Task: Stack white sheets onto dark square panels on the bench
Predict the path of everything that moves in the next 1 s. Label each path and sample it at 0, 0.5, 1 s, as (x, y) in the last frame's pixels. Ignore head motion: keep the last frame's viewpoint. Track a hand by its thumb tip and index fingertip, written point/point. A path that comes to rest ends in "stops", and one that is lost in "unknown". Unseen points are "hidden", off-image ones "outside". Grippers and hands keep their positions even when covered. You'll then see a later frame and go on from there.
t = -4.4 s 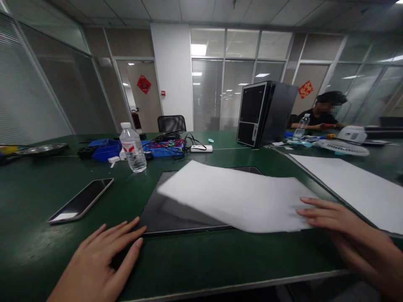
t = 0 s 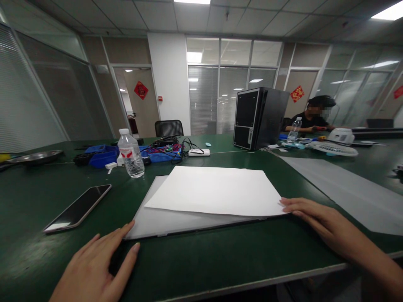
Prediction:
bright white sheet: (215, 190) (210, 197) (205, 202)

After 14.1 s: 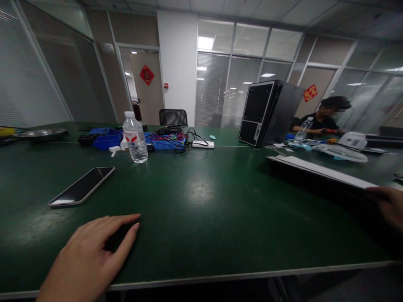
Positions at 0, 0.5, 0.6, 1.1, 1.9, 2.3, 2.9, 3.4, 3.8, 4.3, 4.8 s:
dark glossy panel: hidden hidden hidden (242, 186) (211, 180) (207, 199) stops
off-white thin sheet: hidden hidden hidden (279, 167) (279, 167) (274, 166) (271, 166) (262, 175) (238, 177) (222, 177) (210, 179)

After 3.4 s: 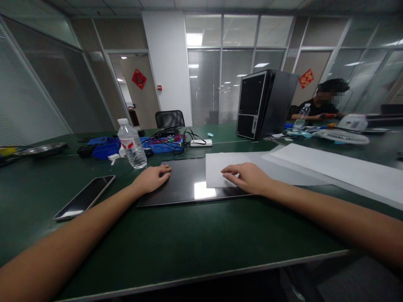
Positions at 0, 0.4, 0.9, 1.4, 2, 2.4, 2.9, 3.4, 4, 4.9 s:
off-white thin sheet: (258, 169) (237, 172) (221, 175) (208, 178) (207, 176) (206, 176) stops
bright white sheet: (346, 167) (346, 167) (346, 167) (346, 167) (346, 167) (346, 167) (346, 167) (363, 178) (346, 176) (349, 173)
left hand: (170, 175)/(172, 170) (171, 174)/(171, 171) (170, 174)/(169, 170) (172, 174)/(173, 172) (164, 175)/(168, 167) (165, 174)/(165, 170) stops
right hand: (224, 175)/(222, 174) (249, 158)/(253, 163) (238, 164)/(235, 161) (237, 174)/(236, 175) (250, 160)/(255, 162) (247, 162)/(254, 164) (261, 158)/(263, 152) (276, 159)/(280, 155) (265, 162)/(269, 160) (261, 159)/(265, 157)

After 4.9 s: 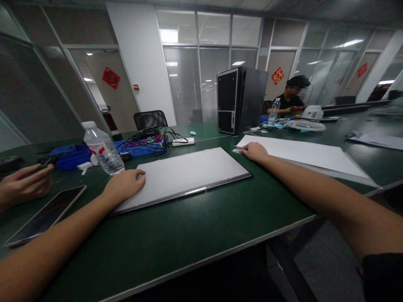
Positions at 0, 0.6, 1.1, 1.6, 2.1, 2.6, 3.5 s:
bright white sheet: (293, 154) (274, 150) (200, 161) (200, 164) (192, 168) (184, 172) (184, 174)
right hand: (240, 152)/(244, 150) (235, 149)/(227, 141) (216, 170)/(206, 154) (220, 163)/(219, 160) (222, 160)/(220, 161) (219, 165)/(218, 167) (223, 156)/(226, 160)

